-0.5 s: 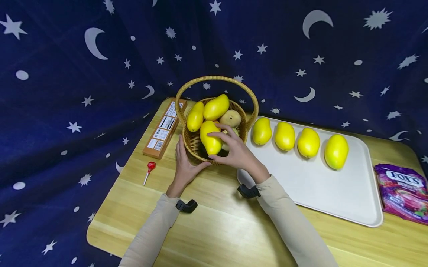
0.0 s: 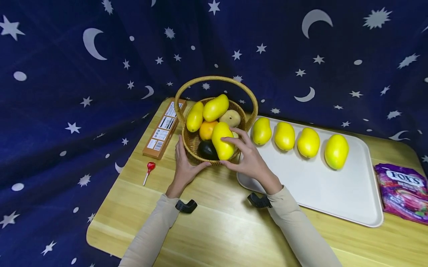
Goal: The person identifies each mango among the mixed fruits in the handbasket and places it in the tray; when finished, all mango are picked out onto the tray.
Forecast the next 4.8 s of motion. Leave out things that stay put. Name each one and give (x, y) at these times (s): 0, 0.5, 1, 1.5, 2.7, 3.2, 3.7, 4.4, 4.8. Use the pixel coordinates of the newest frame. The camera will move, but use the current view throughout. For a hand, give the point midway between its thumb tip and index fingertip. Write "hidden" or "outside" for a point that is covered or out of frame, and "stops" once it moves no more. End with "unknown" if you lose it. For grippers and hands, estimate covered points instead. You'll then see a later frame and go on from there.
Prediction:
yellow mango: (223, 141) (237, 148) (260, 162) (260, 166) (260, 165) (259, 166) (255, 169) stops
right hand: (226, 152) (240, 159) (262, 173) (262, 176) (264, 173) (263, 174) (263, 162) (240, 144) (232, 130)

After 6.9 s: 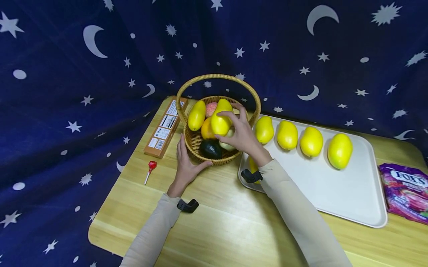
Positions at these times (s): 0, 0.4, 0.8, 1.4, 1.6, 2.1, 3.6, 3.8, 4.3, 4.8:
yellow mango: (222, 117) (227, 124) (238, 136) (274, 155) (285, 161) (287, 168) stops
right hand: (221, 125) (226, 134) (239, 147) (276, 167) (287, 171) (289, 177) (238, 154) (226, 142) (207, 120) (196, 118)

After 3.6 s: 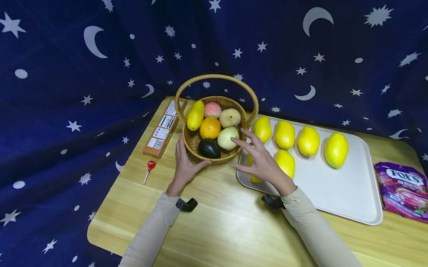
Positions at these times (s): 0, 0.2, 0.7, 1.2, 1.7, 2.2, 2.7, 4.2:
yellow mango: (195, 116) (195, 116) (195, 116) (194, 115) (195, 116) (202, 114) (223, 127) (308, 175)
right hand: (237, 153) (225, 141) (205, 120) (195, 118) (193, 118) (201, 118) (225, 135) (319, 187)

